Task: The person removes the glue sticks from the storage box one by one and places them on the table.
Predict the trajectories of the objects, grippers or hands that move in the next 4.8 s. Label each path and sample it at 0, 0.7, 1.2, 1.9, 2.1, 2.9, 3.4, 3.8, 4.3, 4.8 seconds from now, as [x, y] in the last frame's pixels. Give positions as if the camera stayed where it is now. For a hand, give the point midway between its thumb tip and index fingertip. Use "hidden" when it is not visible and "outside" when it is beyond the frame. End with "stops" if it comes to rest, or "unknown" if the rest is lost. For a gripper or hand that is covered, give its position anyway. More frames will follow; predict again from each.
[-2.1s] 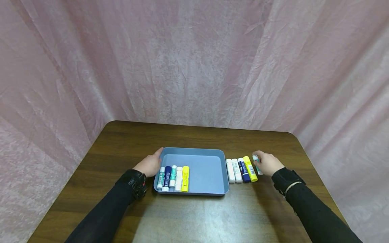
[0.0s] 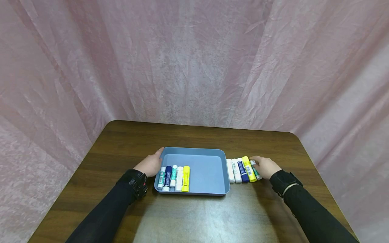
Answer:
right hand: [249, 162] [248, 161] [248, 161] [245, 156] [241, 155] [229, 160] [224, 165] stops

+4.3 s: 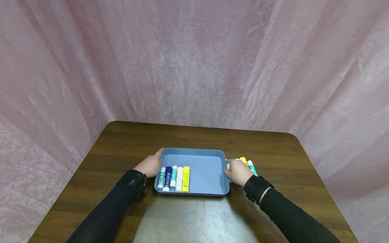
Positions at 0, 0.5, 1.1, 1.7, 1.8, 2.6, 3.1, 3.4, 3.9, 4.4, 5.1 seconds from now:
green and white glue stick: [162, 178] [162, 178] [162, 178] [162, 178] [162, 178] [163, 180] [164, 180] [165, 180] [165, 180] [166, 180] [165, 169]
left hand: [161, 153] [161, 153] [161, 154] [163, 169] [163, 170] [165, 172] [167, 172] [169, 173] [169, 173] [170, 172] [167, 161]

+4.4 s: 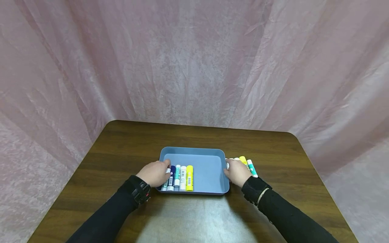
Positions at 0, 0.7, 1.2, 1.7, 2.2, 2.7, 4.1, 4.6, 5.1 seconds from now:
green and white glue stick: [166, 179] [165, 168] [159, 162] [154, 161] [154, 163] [155, 166] stops
left hand: [170, 171] [167, 160] [162, 154] [156, 152] [156, 154] [158, 156] stops

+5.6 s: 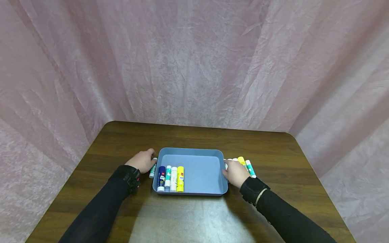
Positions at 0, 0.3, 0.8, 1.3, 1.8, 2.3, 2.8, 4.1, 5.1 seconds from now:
dark blue glue stick: [161, 178] [161, 178] [161, 178] [162, 179] [162, 179] [164, 178] [164, 178] [164, 175] [161, 161]
left hand: [155, 157] [155, 153] [163, 161] [164, 169] [165, 169] [167, 169] [168, 172] [169, 166] [165, 152]

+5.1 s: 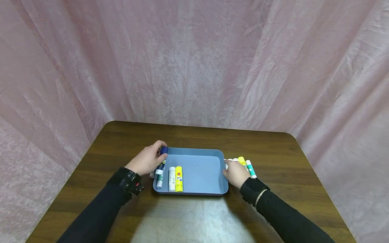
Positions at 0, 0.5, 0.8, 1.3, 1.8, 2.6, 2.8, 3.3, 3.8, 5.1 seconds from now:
dark blue glue stick: [162, 161] [159, 160] [157, 160] [151, 160] [147, 162] [148, 165] stops
left hand: [166, 152] [162, 149] [160, 148] [154, 148] [150, 150] [151, 154] stops

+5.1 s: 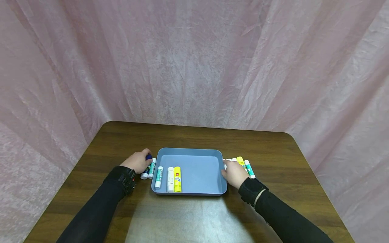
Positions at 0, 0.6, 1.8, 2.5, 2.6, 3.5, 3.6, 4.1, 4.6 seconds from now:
left hand: [150, 157] [150, 157] [156, 151] [163, 162] [163, 165] [161, 173] [161, 173] [164, 172] [165, 175]

